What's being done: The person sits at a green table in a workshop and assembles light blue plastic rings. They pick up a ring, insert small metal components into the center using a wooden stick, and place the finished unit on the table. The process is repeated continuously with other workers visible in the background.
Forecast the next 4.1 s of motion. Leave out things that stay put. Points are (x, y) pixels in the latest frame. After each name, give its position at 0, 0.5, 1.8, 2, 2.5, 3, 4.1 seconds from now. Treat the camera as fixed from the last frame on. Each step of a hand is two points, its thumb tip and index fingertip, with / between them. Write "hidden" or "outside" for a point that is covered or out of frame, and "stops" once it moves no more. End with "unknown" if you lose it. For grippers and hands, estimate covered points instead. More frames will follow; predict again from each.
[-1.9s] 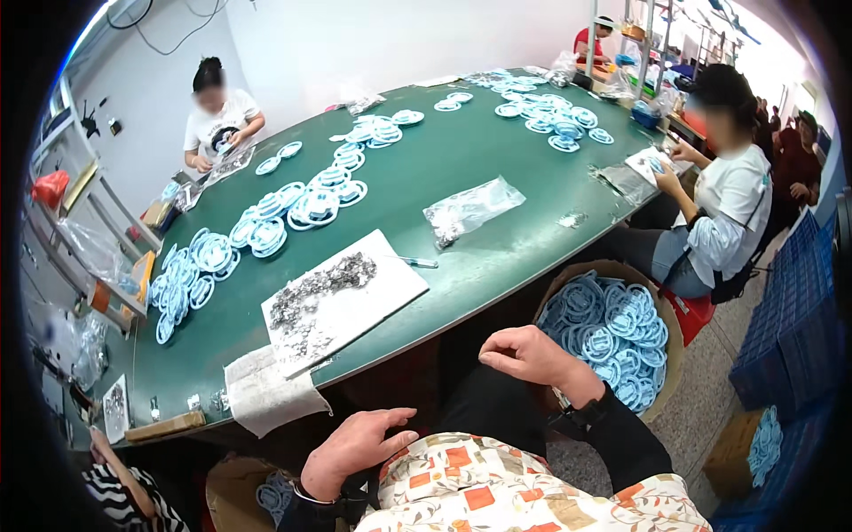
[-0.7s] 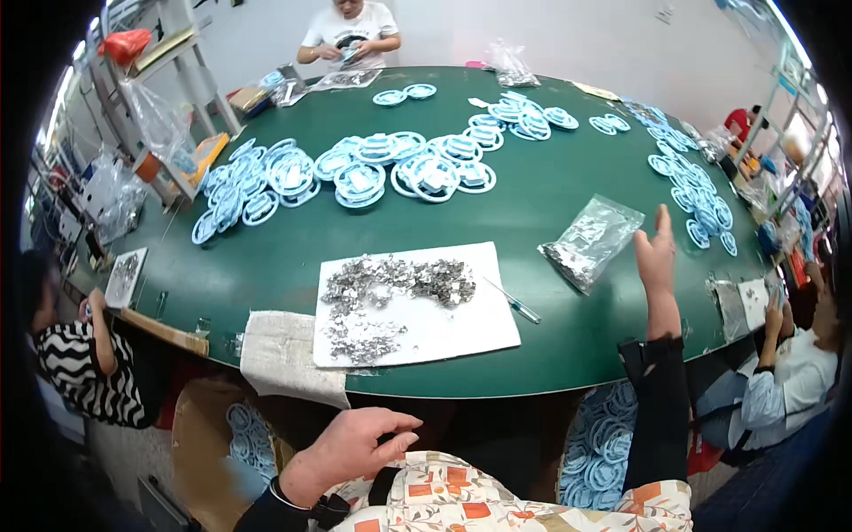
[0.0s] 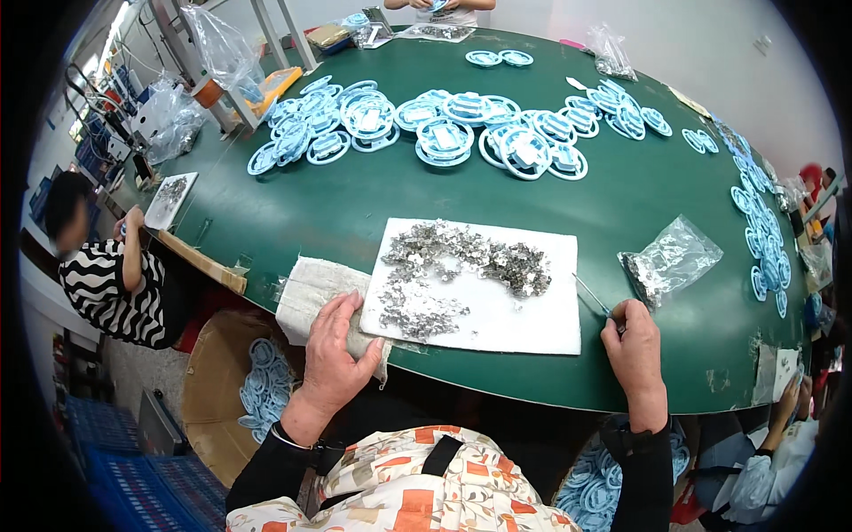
small thin screwdriver: (602, 305) (603, 301) hidden hidden (647, 349) (653, 359) (571, 268)
light blue plastic ring with battery slot: (524, 153) (524, 153) (523, 153) (525, 156) (585, 199) (586, 325) (388, 256)
left hand: (371, 343)/(353, 300) (372, 332)/(355, 277) (516, 185)/(541, 129) (514, 184)/(544, 132) (551, 241)/(615, 159) (548, 359)/(629, 276) (353, 231)/(377, 222)
right hand: (613, 322)/(620, 318) (601, 324)/(596, 331) (601, 338)/(586, 346) (600, 339)/(586, 347) (621, 331)/(601, 325) (612, 332)/(591, 331) (568, 278)/(569, 270)

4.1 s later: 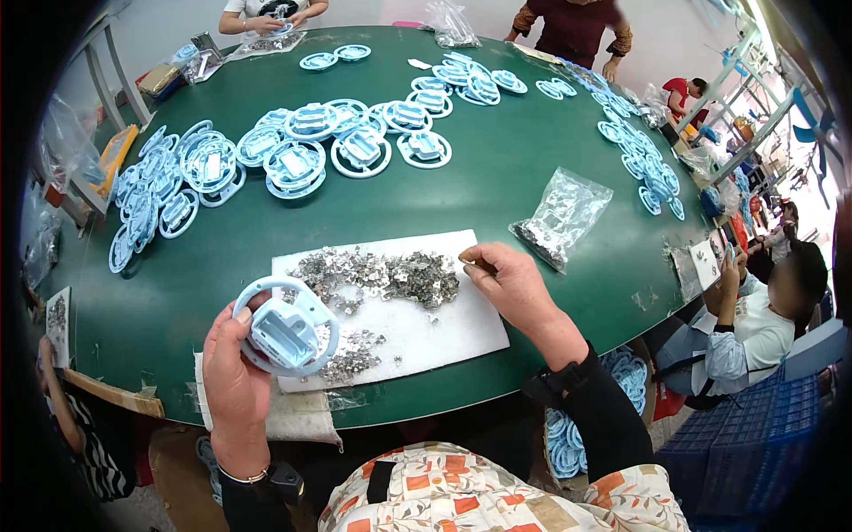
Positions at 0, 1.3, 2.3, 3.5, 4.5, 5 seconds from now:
small thin screwdriver: (477, 263) (493, 307) hidden hidden (472, 309) (479, 302)
light blue plastic ring with battery slot: (286, 327) (433, 369) (442, 388) (435, 366) (471, 395) (425, 385)
left hand: (237, 312)/(257, 290) (414, 337)/(428, 319) (420, 353)/(430, 342) (405, 347)/(412, 336) (462, 373)/(475, 362) (405, 358)/(427, 340)
right hand: (471, 270)/(469, 261) (489, 314)/(487, 304) (444, 305)/(455, 299) (433, 298)/(440, 293) (473, 311)/(475, 303) (479, 308)/(477, 299)

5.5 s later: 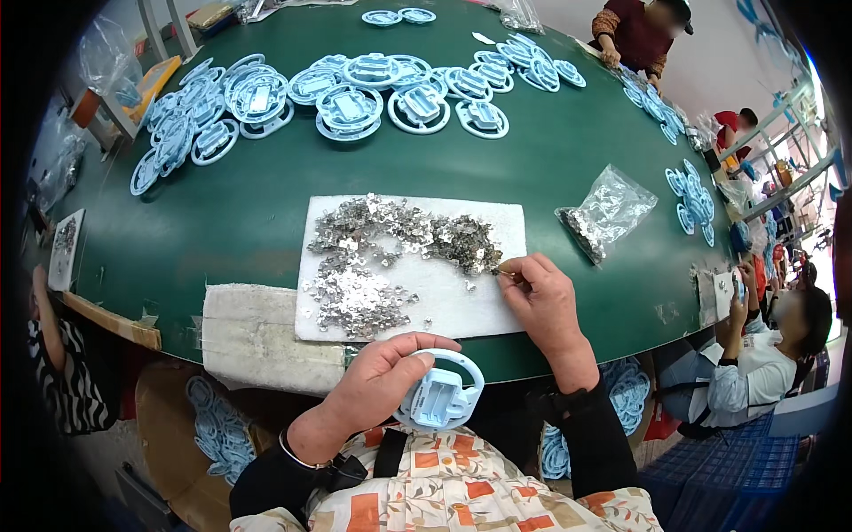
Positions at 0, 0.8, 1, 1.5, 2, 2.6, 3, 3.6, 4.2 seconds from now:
small thin screwdriver: (507, 274) (424, 280) (402, 265) (437, 239) (434, 238) (453, 223) (443, 225) (451, 218) (445, 222)
light blue plastic ring with battery slot: (439, 391) (427, 399) (428, 401) (428, 400) (361, 331) (367, 306) stops
small metal contact: hidden hidden hidden hidden (407, 252) (417, 240) (408, 238) stops
left hand: (428, 359)/(454, 351) (424, 369)/(450, 364) (424, 371)/(450, 367) (426, 362)/(449, 364) (395, 258)/(390, 244) (400, 241)/(395, 239) (395, 235)/(396, 236) (396, 229)/(399, 234) (394, 242)/(392, 244)
right hand: (508, 280)/(509, 271) (417, 280)/(415, 267) (411, 262)/(407, 252) (421, 249)/(428, 250) (420, 251)/(429, 252) (425, 245)/(433, 256) (416, 244)/(418, 244) stops

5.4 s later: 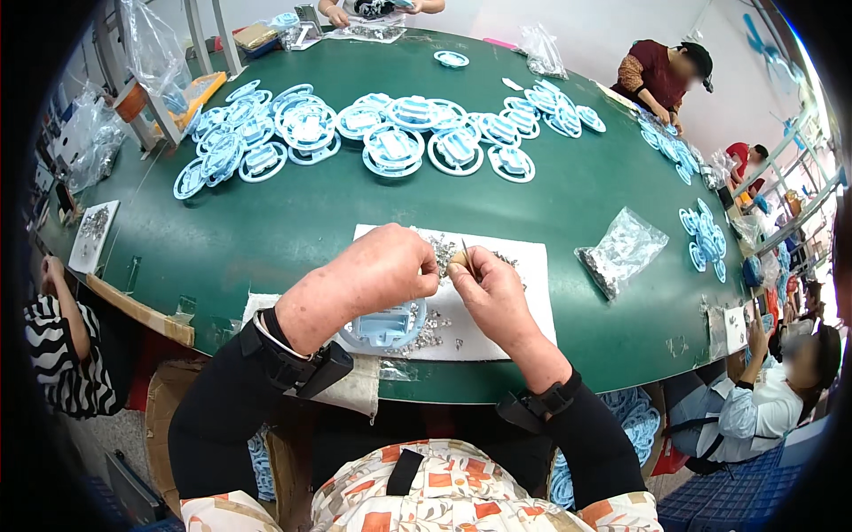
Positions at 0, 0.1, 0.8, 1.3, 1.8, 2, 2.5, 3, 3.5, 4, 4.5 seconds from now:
small thin screwdriver: (469, 258) (467, 260) (485, 253) (473, 258) (478, 258) (481, 259) (490, 262) (516, 273) (547, 285) (564, 334) (566, 332)
light blue plastic ring with battery slot: (383, 319) (382, 318) (390, 314) (380, 306) (376, 298) (368, 294) (364, 293) (398, 335) (464, 353) (484, 335) (486, 340)
small metal contact: (445, 270) (444, 269) (452, 263) (447, 269) (451, 269) (454, 271) (462, 277) (467, 288) (501, 296) (527, 339) (520, 339)
left hand: (427, 280)/(422, 276) (427, 278)/(422, 273) (434, 273)/(429, 267) (426, 275)/(426, 269) (422, 260)/(419, 252) (412, 255)/(409, 250) (405, 251)/(406, 251) (458, 291)/(450, 287) (494, 290)/(492, 292) (493, 274)/(499, 293) (478, 321)/(483, 296)
right hand: (453, 269)/(459, 274) (453, 268)/(458, 274) (459, 259)/(458, 268) (455, 268)/(462, 276) (455, 274)/(461, 282) (459, 273)/(463, 282) (465, 278)/(467, 286) (475, 290)/(476, 295) (509, 301)/(507, 301) (531, 348)/(531, 344) (526, 345)/(523, 339)

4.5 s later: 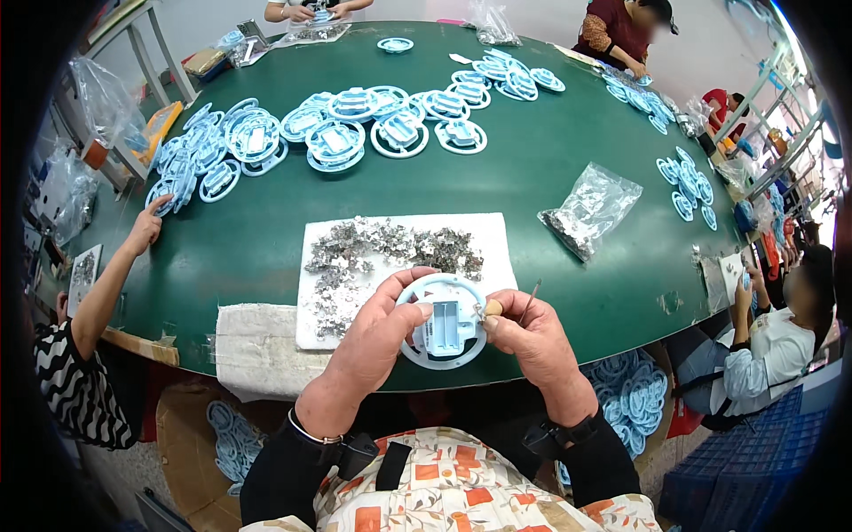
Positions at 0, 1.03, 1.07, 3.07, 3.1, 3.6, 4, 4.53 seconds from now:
small thin screwdriver: (528, 303) (536, 306) (537, 306) (494, 322) (494, 320) (502, 320) (507, 321) (514, 321)
light blue plastic ring with battery slot: (441, 322) (452, 305) (452, 304) (456, 354) (458, 355) (466, 358) (463, 359) (483, 359)
left hand: (425, 303)/(434, 276) (431, 303)/(429, 271) (431, 302)/(428, 271) (458, 333)/(457, 315) (459, 335)/(459, 316) (465, 347)/(465, 320) (465, 348)/(463, 321) (466, 350)/(479, 308)
right hand: (486, 322)/(482, 316) (500, 321)/(494, 315) (500, 321)/(494, 315) (490, 333)/(493, 328) (493, 332)/(495, 325) (509, 355)/(493, 330) (516, 355)/(498, 329) (512, 335)/(500, 335)

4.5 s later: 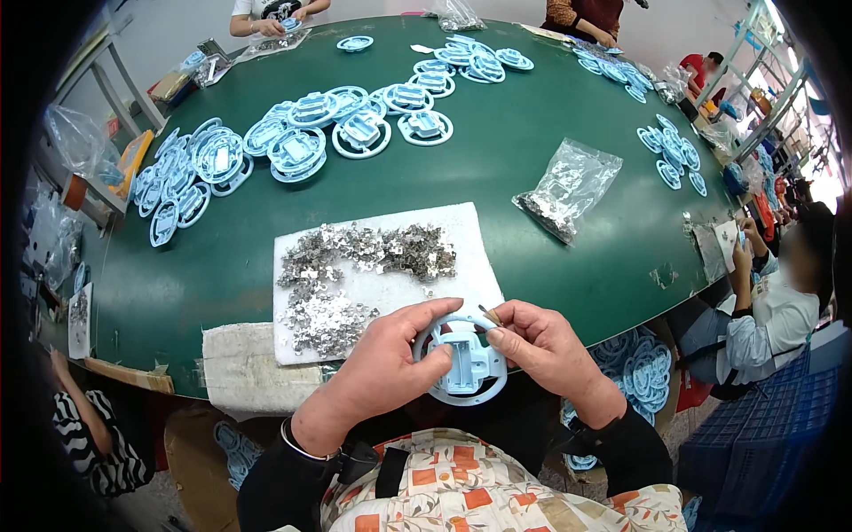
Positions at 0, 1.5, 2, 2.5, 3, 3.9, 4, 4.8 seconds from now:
small thin screwdriver: (491, 317) hidden (451, 306) (449, 312) (493, 342) hidden hidden (510, 329)
light blue plastic ring with battery slot: (462, 359) (510, 357) (451, 401) (417, 410) (442, 401) (488, 410) (486, 411) (441, 343)
small metal contact: hidden hidden hidden hidden (473, 339) (517, 372) (511, 374) (478, 350)
left hand: (443, 352)/(454, 306) (484, 369)/(483, 329) (448, 393)/(454, 375) (406, 360)/(419, 362) (455, 343)/(454, 334) (497, 373)/(490, 372) (500, 376)/(494, 375) (428, 324)/(432, 303)
right hand: (490, 333)/(478, 332) (553, 358)/(540, 356) (449, 311)/(453, 297) (452, 322)/(453, 313) (497, 355)/(507, 351) (541, 385)/(532, 382) (528, 380)/(520, 379) (484, 352)/(483, 349)

